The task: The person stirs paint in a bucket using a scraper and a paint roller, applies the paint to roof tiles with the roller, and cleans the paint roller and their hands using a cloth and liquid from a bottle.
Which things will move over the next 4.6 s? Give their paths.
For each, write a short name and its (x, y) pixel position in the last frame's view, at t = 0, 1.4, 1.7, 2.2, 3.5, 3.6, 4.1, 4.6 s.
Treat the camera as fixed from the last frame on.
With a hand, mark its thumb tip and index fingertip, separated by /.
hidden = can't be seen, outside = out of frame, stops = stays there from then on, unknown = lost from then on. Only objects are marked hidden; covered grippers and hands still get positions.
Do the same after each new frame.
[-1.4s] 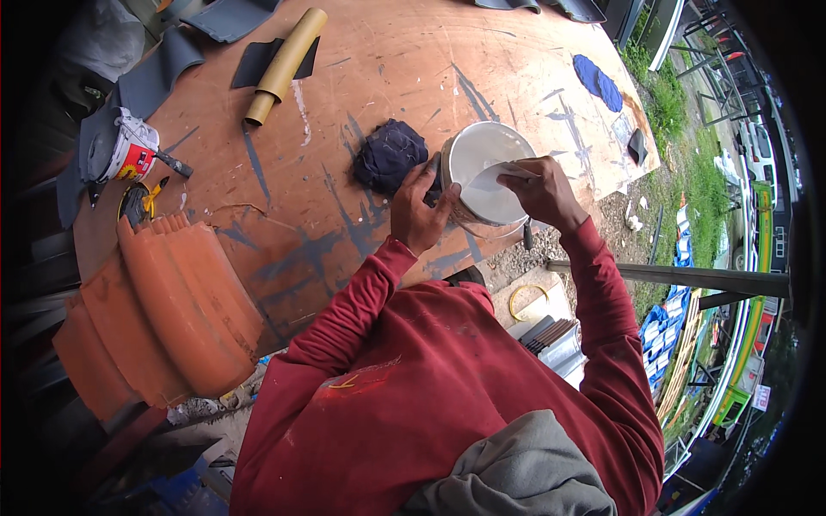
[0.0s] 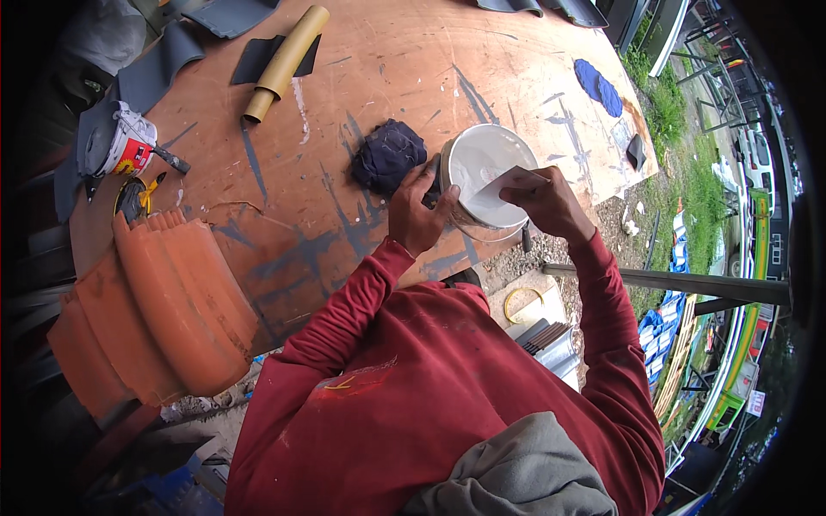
metal scraper: (508, 184) (500, 158) (499, 176) (501, 192) (483, 196) (500, 194) (488, 182) (507, 185)
dark navy cloth: (388, 156) (388, 156) (388, 156) (386, 153) (370, 190) (371, 203) (298, 188) (316, 224)
left hand: (456, 189)/(433, 157) (457, 190)/(436, 164) (456, 189)/(434, 159) (409, 148)/(397, 132) (379, 196)/(379, 178) (382, 208)/(384, 189) (310, 192)/(304, 173) (326, 233)/(320, 212)
right hand: (505, 192)/(503, 187) (505, 163)/(497, 153) (492, 178)/(493, 176) (502, 202)/(497, 195) (491, 199)/(489, 195) (497, 194)/(497, 191) (488, 189)/(489, 184) (506, 194)/(503, 182)

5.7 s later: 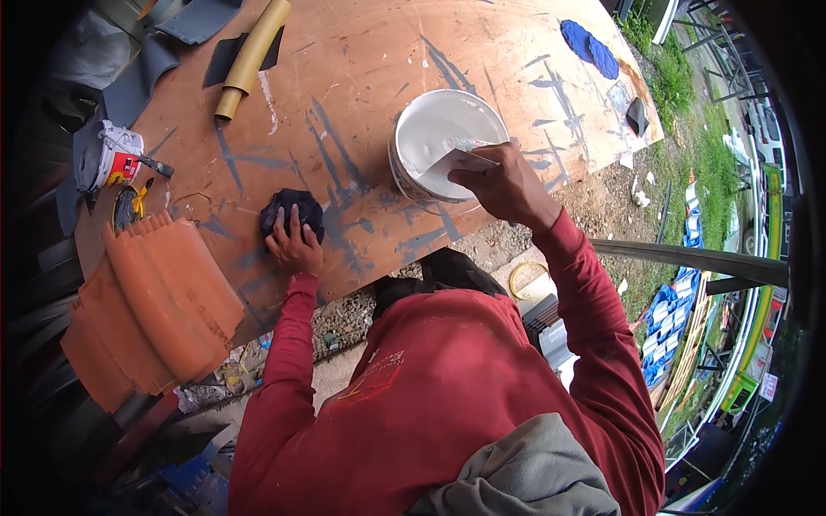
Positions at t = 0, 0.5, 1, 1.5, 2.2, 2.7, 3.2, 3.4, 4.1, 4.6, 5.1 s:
metal scraper: (458, 164) (497, 105) (591, 125) (574, 128) (442, 142) (451, 159) (451, 120) (463, 107) (456, 153) (469, 128) (470, 132)
right hand: (457, 175)/(458, 169) (517, 97)/(521, 95) (648, 133)/(665, 130) (627, 141)/(634, 145) (450, 144)/(447, 139) (455, 171)/(458, 175) (455, 125)/(458, 127) (457, 113)/(461, 116) (458, 161)/(466, 169) (470, 128)/(475, 140) (470, 137)/(479, 145)

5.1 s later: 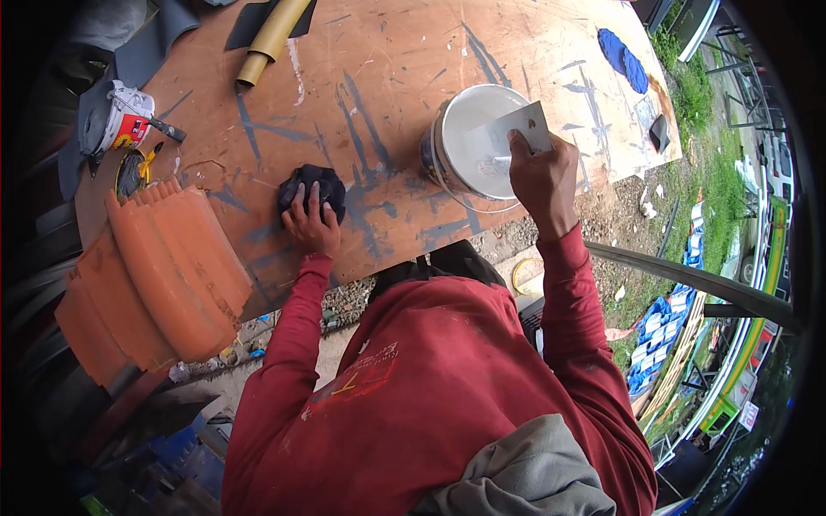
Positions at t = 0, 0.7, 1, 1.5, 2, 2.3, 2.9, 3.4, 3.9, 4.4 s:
metal scraper: (514, 132) (497, 129) (485, 138) (471, 151) (505, 147) (513, 141) (550, 137) (481, 137) (507, 156) (506, 121)
right hand: (514, 137)/(521, 146) (492, 137)/(498, 132) (491, 144)/(497, 149) (482, 152)/(484, 156) (500, 148)/(496, 149) (523, 139)/(520, 139) (576, 136)/(576, 137) (476, 143)/(480, 147) (504, 169)/(496, 159) (499, 128)/(497, 123)

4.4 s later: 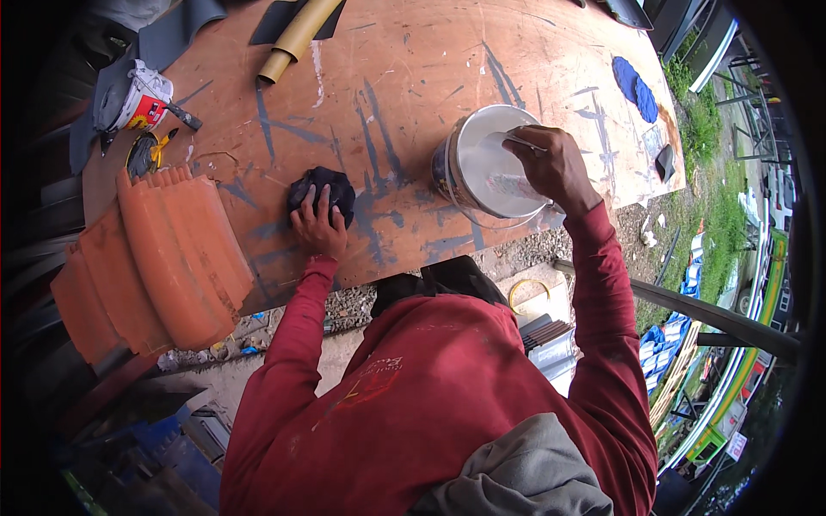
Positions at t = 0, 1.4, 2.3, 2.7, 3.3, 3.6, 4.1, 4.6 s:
metal scraper: (516, 141) (517, 150) (502, 163) (517, 145) (505, 155) (501, 176) (518, 134) (506, 139)
right hand: (509, 146)/(508, 142) (510, 149)/(504, 143) (494, 175)/(499, 171) (511, 153)/(514, 147) (496, 159)/(499, 158) (495, 185)/(496, 179) (517, 141)/(519, 134) (503, 145)/(505, 142)

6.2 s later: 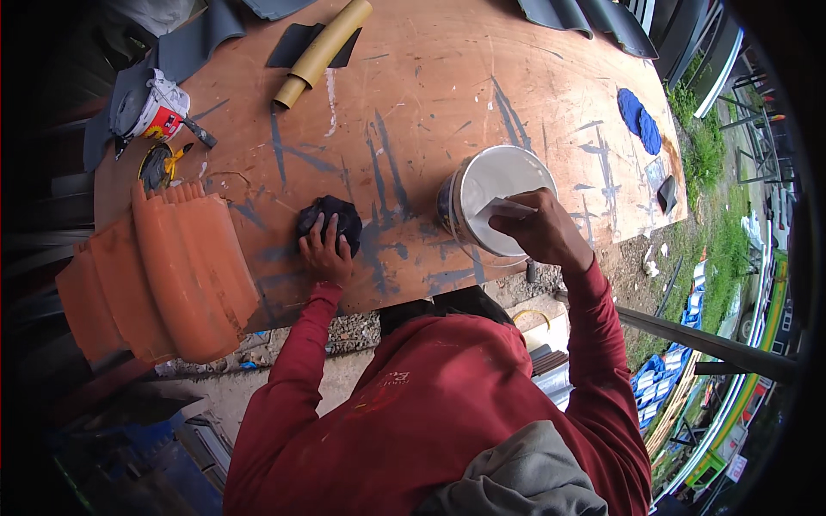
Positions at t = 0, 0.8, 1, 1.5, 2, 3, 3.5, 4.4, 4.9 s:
metal scraper: (503, 209) (508, 176) (495, 201) (496, 206) (518, 176) (505, 206) (652, 165) stops
large paint bucket: (498, 201) (498, 201) (498, 201) (498, 201) (498, 201) (498, 201) (495, 204) (494, 204) (600, 194)
dark navy cloth: (329, 226) (329, 227) (329, 227) (328, 226) (328, 226) (328, 226) (328, 226) (308, 235) (418, 237)
left hand: (340, 237)/(335, 216) (341, 237)/(335, 215) (340, 236)/(335, 215) (338, 236)/(334, 215) (340, 236)/(334, 215) (338, 236)/(334, 215) (338, 236)/(335, 214) (314, 230)/(302, 218) (436, 238)/(425, 229)
right hand: (496, 221)/(499, 217) (511, 178)/(507, 172) (494, 203)/(497, 201) (499, 222)/(497, 216) (513, 183)/(512, 178) (506, 220)/(506, 210) (561, 186)/(548, 197) (533, 183)/(535, 189) (633, 176)/(625, 180)

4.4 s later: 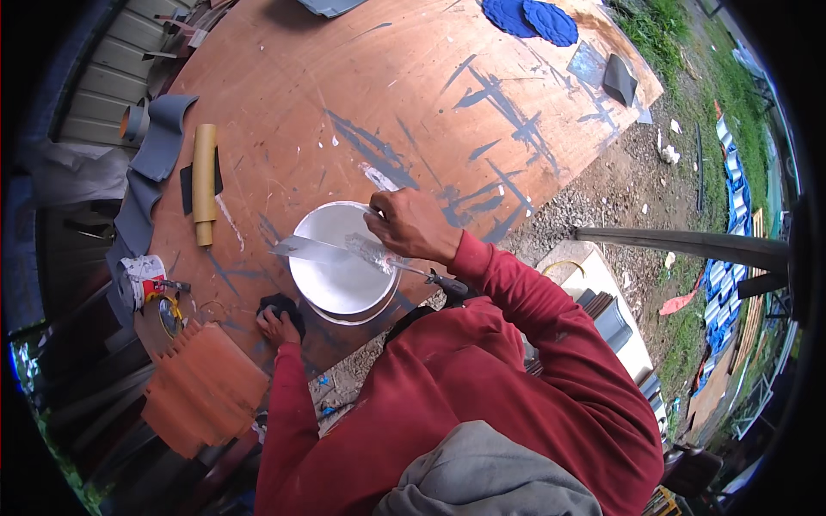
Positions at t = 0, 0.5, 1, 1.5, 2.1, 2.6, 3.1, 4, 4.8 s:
large paint bucket: (342, 262) (491, 152) (529, 131) stops
dark navy cloth: (280, 317) (349, 287) (314, 190) (442, 252) (365, 215) (408, 215) (421, 211) stops
terracotta roof tile: (210, 383) (210, 383) (210, 383) (210, 383) (210, 383) (210, 383) (219, 368) (197, 392) (304, 253)
left hand: (282, 312)/(270, 307) (363, 280)/(351, 277) (328, 182)/(316, 179) (443, 231)/(438, 224) (328, 203)/(350, 181) (250, 336)/(233, 329) (194, 424)/(193, 431) (154, 433)/(155, 439) (247, 288)/(246, 295)
right hand: (368, 218)/(384, 216) (518, 105)/(518, 112) (609, 84)/(598, 87) (455, 181)/(428, 179) (429, 215)/(427, 202) (411, 205)/(403, 173) (252, 364)/(246, 333) (228, 405)/(236, 373) (370, 292)/(373, 263)

